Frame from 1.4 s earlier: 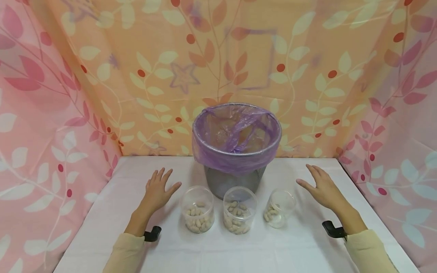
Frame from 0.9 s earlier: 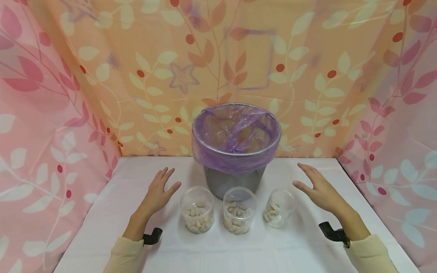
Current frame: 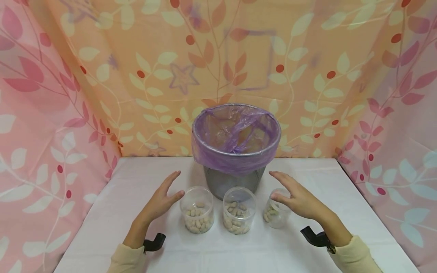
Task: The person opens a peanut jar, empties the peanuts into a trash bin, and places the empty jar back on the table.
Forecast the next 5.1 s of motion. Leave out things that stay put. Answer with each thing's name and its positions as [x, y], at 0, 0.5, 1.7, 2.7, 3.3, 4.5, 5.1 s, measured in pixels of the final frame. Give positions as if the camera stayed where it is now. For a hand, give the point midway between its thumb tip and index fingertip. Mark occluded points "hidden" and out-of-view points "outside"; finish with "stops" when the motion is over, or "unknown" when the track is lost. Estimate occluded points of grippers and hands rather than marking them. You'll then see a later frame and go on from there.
clear plastic peanut jar: [197, 214] [197, 214] [197, 214] [198, 213] [197, 211] [195, 200] [201, 197]
clear round plastic lid: [197, 202] [197, 202] [197, 202] [196, 202] [195, 200] [193, 187] [199, 183]
left hand: [180, 183] [185, 189] [187, 199] [190, 208] [190, 205] [188, 194] [194, 191]
right hand: [271, 184] [252, 195] [208, 201] [202, 203] [200, 201] [199, 188] [207, 186]

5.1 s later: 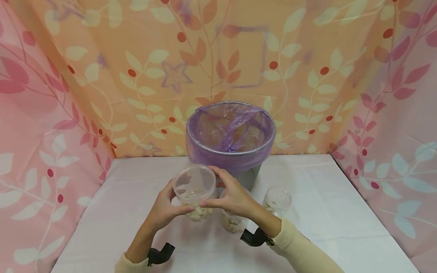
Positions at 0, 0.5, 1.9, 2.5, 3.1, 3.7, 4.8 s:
clear plastic peanut jar: [197, 197] [206, 195] [235, 194] [237, 195] [241, 198] stops
clear round plastic lid: [195, 184] [205, 180] [237, 180] [238, 181] [244, 184] stops
left hand: [190, 192] [199, 189] [232, 189] [233, 190] [240, 193] [242, 193] [243, 195]
right hand: [202, 186] [214, 183] [245, 184] [250, 184] [244, 182] [234, 187] [234, 193]

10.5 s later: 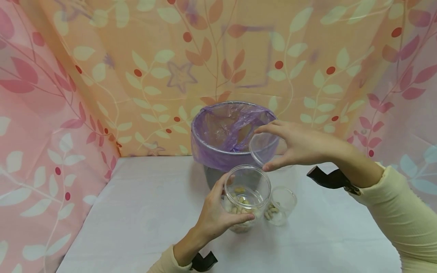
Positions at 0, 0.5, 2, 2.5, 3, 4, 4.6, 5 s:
clear round plastic lid: [267, 150] [283, 132] [296, 150] [292, 161] [292, 168] [291, 172] stops
right hand: [257, 151] [275, 132] [293, 148] [288, 159] [286, 165] [285, 171] stops

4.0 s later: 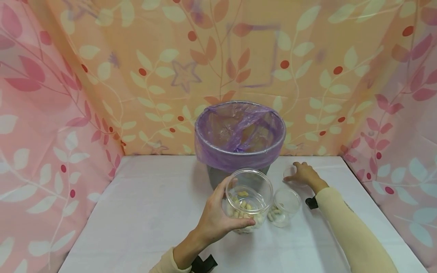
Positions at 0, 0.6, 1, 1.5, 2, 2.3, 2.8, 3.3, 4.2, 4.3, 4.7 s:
right hand: [289, 172] [290, 174] [290, 173] [291, 171] [295, 162] [296, 157] [299, 144] [296, 130] [284, 122] stops

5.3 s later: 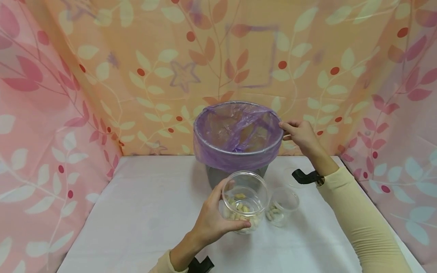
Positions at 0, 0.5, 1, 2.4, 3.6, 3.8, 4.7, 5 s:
clear plastic peanut jar: [244, 203] [236, 199] [203, 173] [170, 113] [180, 105] [183, 105] [194, 106] [195, 106]
left hand: [241, 201] [231, 196] [197, 169] [168, 104] [188, 104] [190, 106] [197, 109] [199, 109]

